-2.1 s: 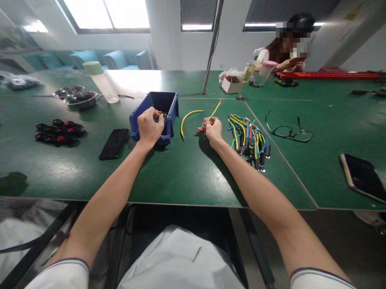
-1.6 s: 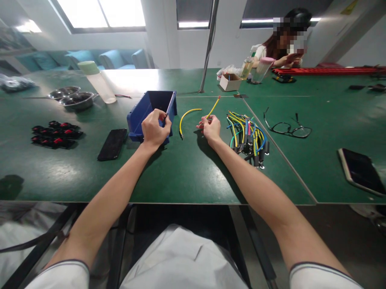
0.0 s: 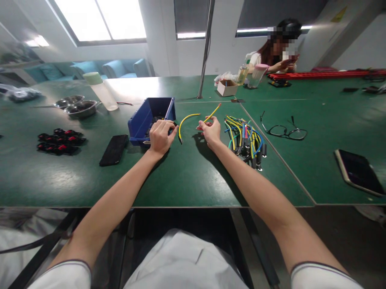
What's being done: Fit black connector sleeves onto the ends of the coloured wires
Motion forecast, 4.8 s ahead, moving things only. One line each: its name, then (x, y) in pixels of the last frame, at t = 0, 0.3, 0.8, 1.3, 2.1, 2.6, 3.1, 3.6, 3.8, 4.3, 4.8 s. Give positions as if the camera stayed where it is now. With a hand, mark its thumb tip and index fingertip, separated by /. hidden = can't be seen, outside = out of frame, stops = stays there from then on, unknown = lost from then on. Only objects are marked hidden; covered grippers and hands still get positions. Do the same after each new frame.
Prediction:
yellow wire with red terminals: (210, 116) (210, 118) (209, 116) (208, 116) (208, 116) (208, 115) (205, 115) (202, 116) stops
black connector sleeve: (174, 124) (177, 128) (180, 132) (182, 133) (183, 132) (184, 133) (184, 134) (185, 135) (184, 135) (183, 134) (181, 133)
left hand: (177, 128)/(175, 129) (180, 130)/(179, 128) (182, 133)/(185, 132) (185, 135)/(187, 133) (186, 134)/(186, 131) (188, 137)/(187, 132) (189, 137)/(187, 133) (189, 138)/(188, 135) (188, 137)/(188, 134) (187, 136)/(186, 133) (186, 134)/(184, 132)
right hand: (200, 121)/(205, 118) (201, 118)/(204, 119) (199, 116)/(201, 118) (199, 115)/(201, 119) (198, 115)/(201, 119) (199, 116)/(202, 119) (196, 116)/(199, 119) (192, 117)/(196, 119) stops

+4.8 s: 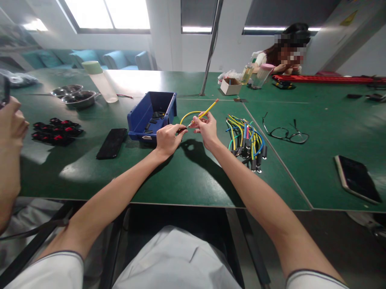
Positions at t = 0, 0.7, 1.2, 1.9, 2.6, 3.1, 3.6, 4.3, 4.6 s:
right hand: (192, 116)/(199, 116) (192, 115)/(199, 116) (192, 116)/(199, 116) (192, 117)/(198, 117) (190, 118)/(197, 118) (189, 118)/(196, 118) (188, 119)/(195, 118) (187, 122)/(193, 120) (187, 122)/(193, 120)

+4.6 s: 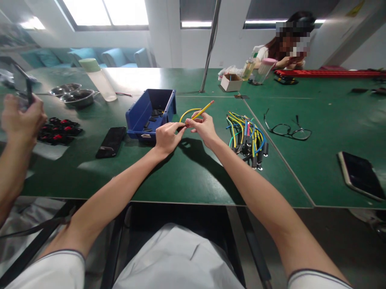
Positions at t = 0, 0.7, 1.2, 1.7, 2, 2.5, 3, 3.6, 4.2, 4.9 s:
black connector sleeve: (181, 128) (182, 129) (186, 123) (188, 123) (188, 123) (188, 122) (189, 123) (189, 122) (190, 122) (191, 126)
right hand: (186, 120)/(192, 118) (186, 123)/(192, 120) (191, 116)/(198, 115) stops

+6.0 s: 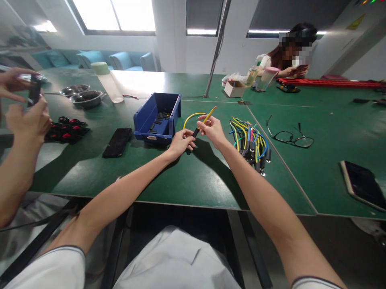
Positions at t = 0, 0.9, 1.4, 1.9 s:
left hand: (194, 139)/(193, 136) (195, 137)/(193, 135) (196, 136)/(197, 134) (168, 120)/(169, 115)
right hand: (196, 122)/(198, 120) (197, 121)/(199, 117) (199, 120)/(203, 114) (201, 119)/(204, 113)

